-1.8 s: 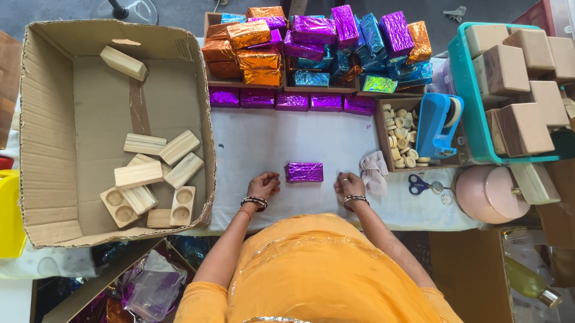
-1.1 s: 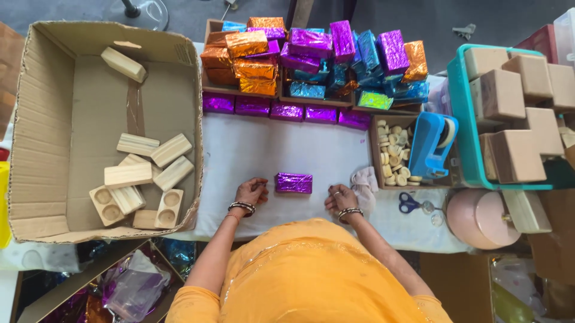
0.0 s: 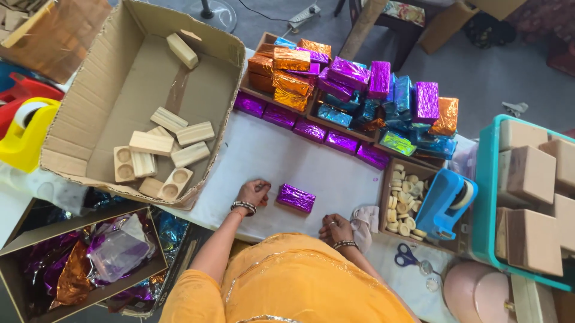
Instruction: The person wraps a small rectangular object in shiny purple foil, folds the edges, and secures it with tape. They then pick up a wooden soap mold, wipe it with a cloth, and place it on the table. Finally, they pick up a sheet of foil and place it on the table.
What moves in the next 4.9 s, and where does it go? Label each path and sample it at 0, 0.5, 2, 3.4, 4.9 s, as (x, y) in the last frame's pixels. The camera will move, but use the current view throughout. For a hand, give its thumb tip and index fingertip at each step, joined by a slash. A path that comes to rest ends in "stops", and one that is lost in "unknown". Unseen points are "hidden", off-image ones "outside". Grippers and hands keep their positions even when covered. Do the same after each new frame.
purple foil-wrapped block: (296, 198) (302, 200) (255, 105) stops
pale pink cloth: (364, 225) (364, 225) hidden (348, 230) (326, 211)
left hand: (270, 186)/(270, 186) (290, 204)/(299, 183) (258, 193)/(254, 176) (253, 194)/(250, 177) (197, 169)/(186, 156)
right hand: (327, 215)/(324, 220) (327, 215)/(324, 219) (259, 118)/(260, 96) (343, 220)/(350, 207) (323, 216)/(326, 199)

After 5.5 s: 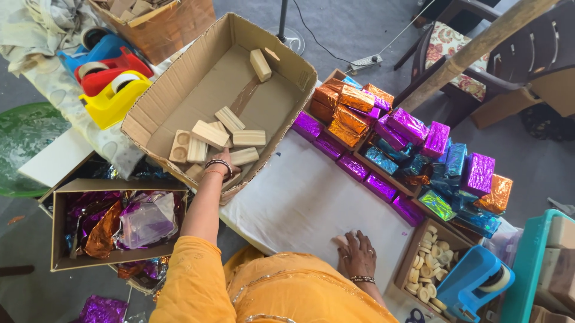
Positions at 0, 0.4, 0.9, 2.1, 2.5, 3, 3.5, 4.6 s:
pale pink cloth: (341, 244) (337, 245) (356, 230) (340, 226) (356, 220) (357, 192) (361, 200) (361, 194)
wooden mold block: (243, 156) (245, 152) (282, 146) (333, 204) (325, 205) (336, 229) (339, 224) (340, 225)
wooden mold block with two round hollows: (231, 179) (230, 177) (285, 179) (330, 199) hidden hidden hidden hidden
left hand: (240, 171)/(225, 150) (237, 164)/(228, 149) (268, 157)/(265, 153) (324, 192)/(329, 184) (313, 182)/(334, 193) (338, 205)/(349, 211) (345, 221)/(348, 214) (339, 204)/(347, 202)
right hand: (340, 249)/(348, 233) (338, 249)/(346, 234) (357, 229)/(360, 223) (339, 220)/(337, 215) (353, 215)/(362, 201) (356, 186)/(356, 182) (357, 192)/(359, 186) (362, 194)/(355, 193)

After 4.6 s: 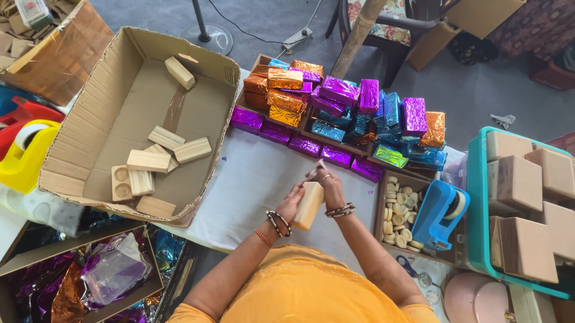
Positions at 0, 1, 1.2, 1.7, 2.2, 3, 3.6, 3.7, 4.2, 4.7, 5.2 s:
pale pink cloth: (317, 170) (297, 195) (320, 164) (306, 183) (294, 209) (316, 174) (311, 178) (318, 167) (305, 180) (294, 205) (289, 215)
wooden mold block: (308, 205) (300, 205) (312, 205) (304, 214) (295, 191) (306, 211) (303, 203) (302, 201) (303, 215) (294, 211) (299, 193)
left hand: (301, 186)/(310, 181) (313, 197)/(320, 184) (311, 192)/(318, 186) (303, 190)/(315, 189) (289, 182)/(295, 172) (305, 193)/(308, 185) (296, 188)/(309, 188) (293, 187)/(308, 189) (300, 189)/(310, 187) (297, 186)/(302, 176) (293, 182)/(300, 175)
right hand: (318, 170)/(311, 171) (295, 195)/(290, 185) (321, 163)/(317, 164) (303, 184)/(303, 176) (287, 202)/(286, 197) (313, 175)/(309, 176) (310, 174)/(304, 173) (316, 168)/(311, 169) (302, 180)/(302, 175) (289, 201)/(287, 196) (301, 196)/(296, 189)

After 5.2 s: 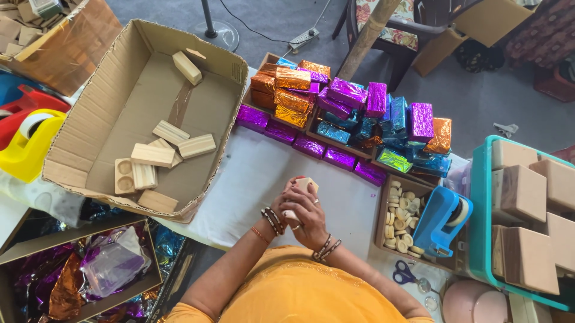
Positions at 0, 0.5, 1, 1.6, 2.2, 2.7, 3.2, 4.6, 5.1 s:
pale pink cloth: (291, 215) (311, 206) (314, 172) (318, 175) (304, 189) (295, 205) (306, 198) (320, 187) (330, 185)
wooden mold block: (301, 195) (301, 196) (305, 207) (306, 214) (298, 215) (300, 195) (301, 205) (300, 196) (300, 191)
left hand: (295, 183)/(303, 176) (299, 186)/(305, 183) (298, 188)/(315, 193) (305, 199)/(313, 194) (294, 194)/(303, 185) (294, 186)/(303, 179) (303, 186)/(310, 183) (304, 195)/(302, 175) (291, 192)/(282, 176)
right hand: (304, 197)/(299, 190) (310, 196)/(311, 187) (310, 173)/(307, 171) (313, 177)/(310, 176) (301, 191)/(298, 188) (293, 202)/(288, 197) (312, 192)/(309, 186) (325, 178)/(314, 181) (317, 188)/(318, 179)

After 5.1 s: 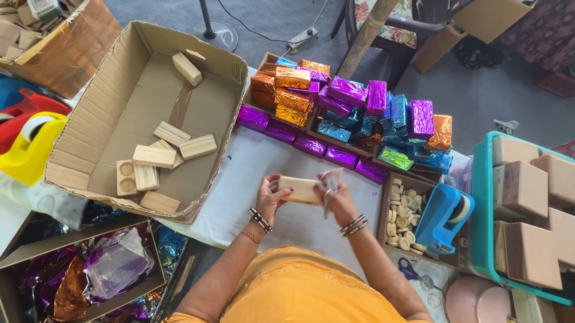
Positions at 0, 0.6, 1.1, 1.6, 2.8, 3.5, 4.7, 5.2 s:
pale pink cloth: (330, 184) (325, 175) (309, 178) (293, 204) (313, 195) (306, 188) (284, 220) (332, 195)
wooden mold block: (299, 190) (306, 200) (305, 207) (304, 191) (301, 200) (300, 212) (301, 204) (308, 210)
left hand: (291, 192)/(282, 176) (294, 187)/(317, 196) (299, 191)/(314, 198) (292, 190)/(307, 189) (296, 192)/(308, 189) (297, 196)/(304, 186) (293, 196)/(305, 196) (308, 190)/(319, 193)
right hand: (316, 187)/(317, 178) (312, 184)/(312, 175) (306, 179)/(305, 175) (291, 204)/(287, 194) (324, 192)/(315, 185) (306, 188)/(306, 186) (284, 216)/(288, 208) (337, 186)/(330, 187)

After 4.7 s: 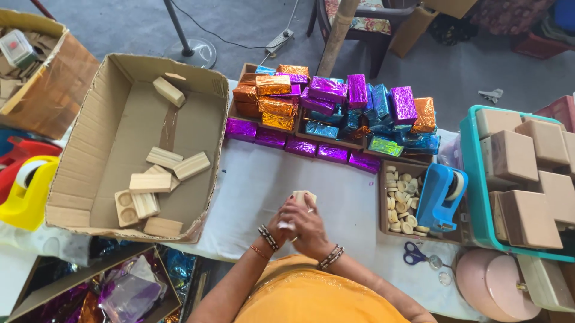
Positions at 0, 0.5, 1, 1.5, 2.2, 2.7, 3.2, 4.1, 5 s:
pale pink cloth: (287, 224) (331, 191) (320, 182) (318, 199) (323, 171) (288, 174) (302, 182) (301, 183) (306, 191)
wooden mold block: (302, 205) (309, 209) (303, 209) (296, 191) (301, 198) (294, 203) (295, 190) (294, 214) (295, 195)
left hand: (292, 198)/(304, 196) (306, 190)/(317, 191) (303, 192)/(312, 194) (295, 179)/(304, 180) (298, 177)/(314, 188) (294, 176)/(308, 179) (296, 174)/(307, 176) (301, 189)/(310, 191) (298, 181)/(305, 185)
right hand: (286, 220)/(289, 211) (333, 181)/(327, 183) (318, 180)/(313, 180) (324, 183)/(320, 180) (320, 171)/(318, 167) (290, 178)/(287, 167) (298, 182)/(302, 176) (299, 186)/(296, 180) (296, 188)/(310, 176)

